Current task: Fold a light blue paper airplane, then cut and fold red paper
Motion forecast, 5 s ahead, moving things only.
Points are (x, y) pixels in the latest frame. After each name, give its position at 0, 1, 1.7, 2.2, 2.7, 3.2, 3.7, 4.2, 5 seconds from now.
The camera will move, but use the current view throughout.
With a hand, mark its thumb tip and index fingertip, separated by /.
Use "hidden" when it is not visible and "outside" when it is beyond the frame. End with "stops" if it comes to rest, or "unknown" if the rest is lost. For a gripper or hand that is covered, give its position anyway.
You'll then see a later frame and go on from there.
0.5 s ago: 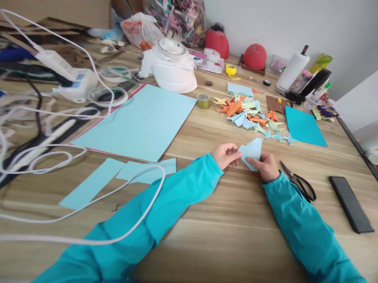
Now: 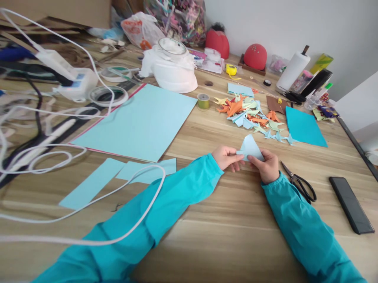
right hand: (248, 157)/(249, 153) (245, 161)/(248, 157) (246, 160)/(249, 157) (247, 161)/(249, 159) (245, 161)/(247, 156) (245, 161)/(250, 160) (249, 157)/(251, 158) (253, 155)/(252, 146) (246, 158)/(246, 161)

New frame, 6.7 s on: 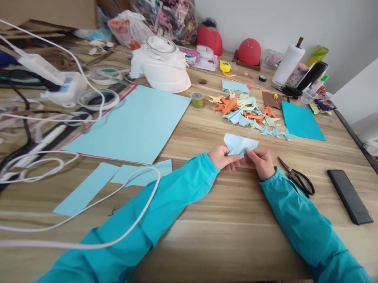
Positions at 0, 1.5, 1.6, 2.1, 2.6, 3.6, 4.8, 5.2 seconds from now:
light blue folded paper airplane: (239, 145) (238, 146) (238, 146) (239, 146) (242, 144) (246, 145) stops
right hand: (246, 149)/(244, 160) (243, 151)/(244, 162) (243, 151)/(244, 162) (240, 158)/(241, 159) (242, 154)/(243, 158) (247, 149)/(247, 159) (244, 152)/(248, 169) (244, 152)/(247, 169)

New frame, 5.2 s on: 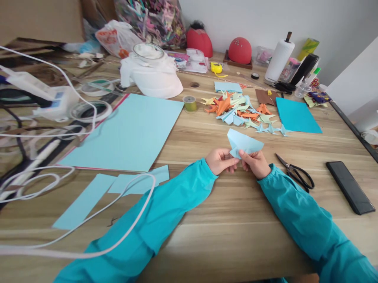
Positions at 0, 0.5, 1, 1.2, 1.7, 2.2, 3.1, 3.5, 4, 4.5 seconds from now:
light blue folded paper airplane: (243, 144) (242, 144) (243, 143) (243, 143) (242, 143) (243, 143) (239, 149) (236, 148) (236, 147) (236, 145)

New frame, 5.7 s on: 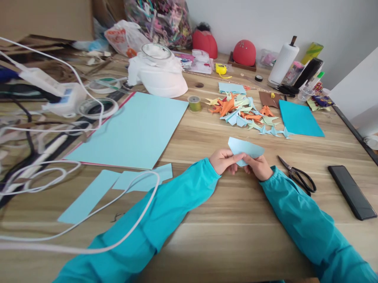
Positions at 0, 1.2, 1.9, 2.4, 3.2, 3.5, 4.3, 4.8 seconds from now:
light blue folded paper airplane: (245, 149) (243, 154) (242, 157) (241, 157) (242, 157) (243, 156) (246, 149) (241, 146)
left hand: (247, 155)/(238, 166) (236, 148)/(234, 149) (234, 146)/(235, 150) (233, 147)/(235, 149) (230, 145)/(235, 149) (233, 148)/(234, 148) (235, 144)/(231, 154) (234, 143)/(230, 153)
right hand: (243, 153)/(245, 166) (241, 156)/(238, 160) (243, 160)/(237, 154) (242, 160)/(237, 154) (243, 159)/(239, 154) (239, 159)/(237, 162) (237, 160)/(238, 164) (241, 153)/(240, 166)

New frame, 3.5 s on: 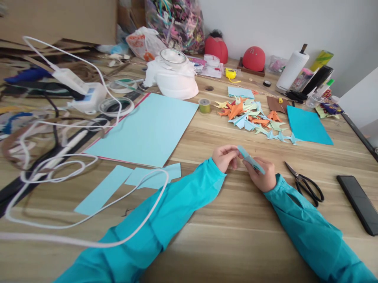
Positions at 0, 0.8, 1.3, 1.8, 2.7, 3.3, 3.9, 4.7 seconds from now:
light blue folded paper airplane: (250, 160) (254, 153) (250, 150) (252, 152) (246, 147) (251, 151) (251, 153) (249, 149)
left hand: (241, 152)/(242, 152) (243, 147)/(239, 157) (243, 146)/(238, 156) (255, 167)/(244, 170) (253, 161)/(245, 170) (251, 157)/(242, 168) (242, 144)/(239, 160) (256, 166)/(247, 169)
right hand: (246, 163)/(244, 165) (245, 163)/(245, 168) (249, 157)/(247, 170) (249, 159)/(250, 170) (246, 164)/(248, 172) (242, 167)/(246, 175) (245, 166)/(247, 175) (250, 155)/(248, 173)

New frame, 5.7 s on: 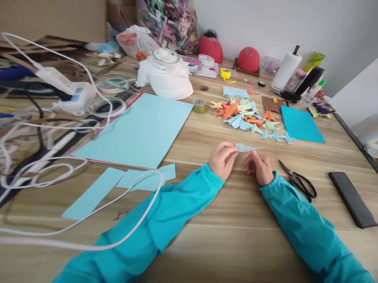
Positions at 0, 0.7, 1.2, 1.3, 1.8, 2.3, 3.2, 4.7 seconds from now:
light blue folded paper airplane: (246, 149) (248, 156) (249, 157) (246, 163) (246, 160) (244, 155) (242, 168) (244, 160)
left hand: (237, 152)/(239, 152) (239, 149)/(237, 149) (244, 155)/(239, 155) (243, 153)/(240, 154) (244, 152)/(240, 154) (245, 154)/(238, 156) (240, 165)/(238, 166) (242, 154)/(238, 156)
right hand: (252, 151)/(244, 166) (248, 155)/(246, 154) (247, 155)/(246, 154) (242, 160)/(242, 157) (244, 156)/(244, 162) (246, 155)/(246, 163) (257, 147)/(249, 153) (252, 151)/(249, 159)

